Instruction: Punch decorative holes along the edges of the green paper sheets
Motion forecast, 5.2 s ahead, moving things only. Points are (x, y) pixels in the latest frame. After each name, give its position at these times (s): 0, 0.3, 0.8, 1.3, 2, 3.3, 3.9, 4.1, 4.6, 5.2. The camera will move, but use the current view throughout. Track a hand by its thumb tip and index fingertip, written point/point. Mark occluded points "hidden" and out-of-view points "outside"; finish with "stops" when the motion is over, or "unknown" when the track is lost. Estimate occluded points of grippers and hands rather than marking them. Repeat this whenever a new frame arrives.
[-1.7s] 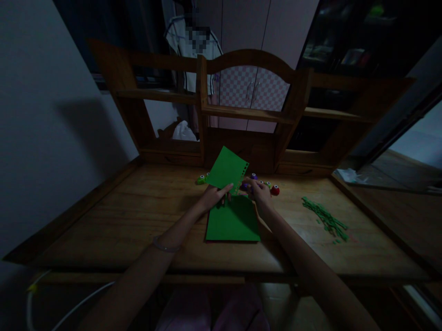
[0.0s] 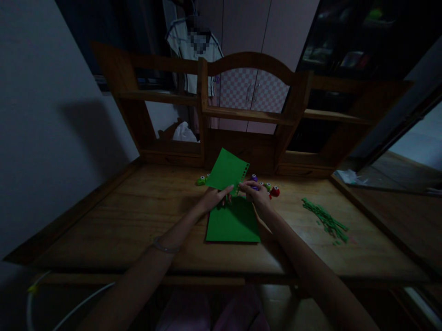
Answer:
green paper sheet with punched edge: (227, 172) (227, 172) (227, 172) (225, 174) (221, 172) stops
purple craft punch: (255, 188) (255, 187) (255, 188) (255, 188) (254, 186) (244, 186) (244, 187) (245, 187) (250, 185) (248, 184)
right hand: (243, 185)/(244, 187) (242, 186)/(244, 187) (242, 186)/(244, 187) (243, 185)/(244, 187) (245, 182)/(245, 186) (241, 186)/(240, 190) (240, 194)/(236, 188) (241, 191)/(239, 183) (244, 186)/(247, 181) (250, 182)/(248, 176)

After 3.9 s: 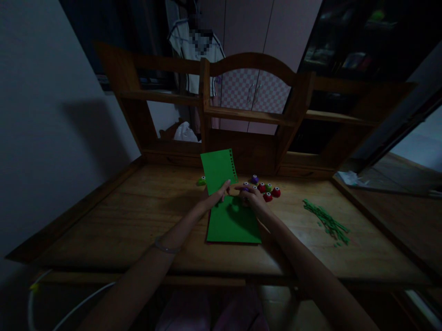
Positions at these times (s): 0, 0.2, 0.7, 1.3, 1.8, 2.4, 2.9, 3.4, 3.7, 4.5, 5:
right hand: (241, 194)/(237, 188) (242, 192)/(240, 184) (245, 187)/(248, 181) (251, 182)/(249, 176) (245, 185)/(247, 179) (244, 189)/(247, 181) (244, 189)/(247, 181) (244, 186)/(246, 181) (244, 186)/(245, 183) (239, 193)/(240, 187) (239, 193)/(240, 188)

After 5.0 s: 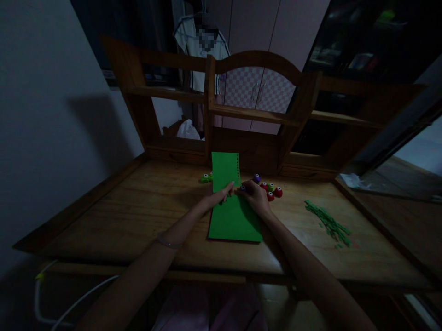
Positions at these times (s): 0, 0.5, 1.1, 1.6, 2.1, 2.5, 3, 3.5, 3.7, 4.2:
green paper sheet with punched edge: (226, 171) (226, 171) (226, 171) (227, 171) (227, 172) (226, 172) (224, 170) (170, 167) (171, 172) (174, 168)
green craft punch: (205, 178) (205, 178) (205, 178) (205, 178) (205, 178) (205, 178) (205, 178) (205, 178) (205, 179) (220, 174)
left hand: (233, 182)/(231, 195) (234, 182)/(231, 195) (233, 183)/(231, 195) (234, 183)/(231, 194) (234, 183)/(231, 195) (233, 183)/(231, 195) (233, 180)/(230, 193) (190, 166)/(198, 173) stops
right hand: (241, 191)/(243, 187) (247, 184)/(246, 182) (250, 183)/(247, 183) (250, 183)/(247, 184) (249, 186)/(246, 184) (247, 190)/(244, 186) (246, 189)/(244, 185) (228, 188)/(225, 181) (212, 180)/(206, 173) (222, 175)/(220, 171)

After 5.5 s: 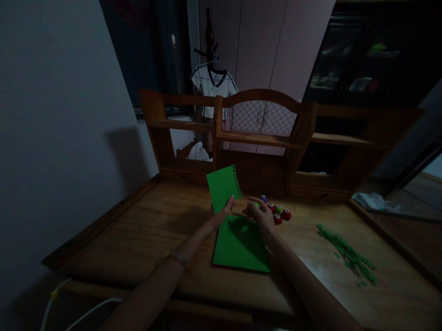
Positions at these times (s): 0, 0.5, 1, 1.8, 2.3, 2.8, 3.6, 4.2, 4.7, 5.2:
green paper sheet with punched edge: hidden hidden hidden (212, 208) (231, 197) (229, 210) (240, 238) stops
green craft punch: (255, 206) (252, 207) (263, 204) (266, 204) (268, 204) (261, 200) (252, 207) stops
right hand: (251, 203)/(250, 199) (247, 206)/(246, 204) (256, 201)/(255, 203) (252, 209)/(248, 204) (260, 200)/(260, 199) (256, 199)/(253, 199) (255, 199)/(249, 203) (250, 203)/(248, 206) (251, 202)/(249, 212) (251, 202)/(247, 207)

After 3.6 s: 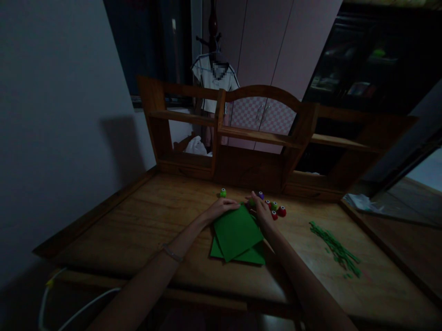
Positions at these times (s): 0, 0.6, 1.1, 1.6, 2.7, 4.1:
green paper sheet with punched edge: (238, 232) (238, 234) (237, 234) (237, 235) (238, 235) (228, 238)

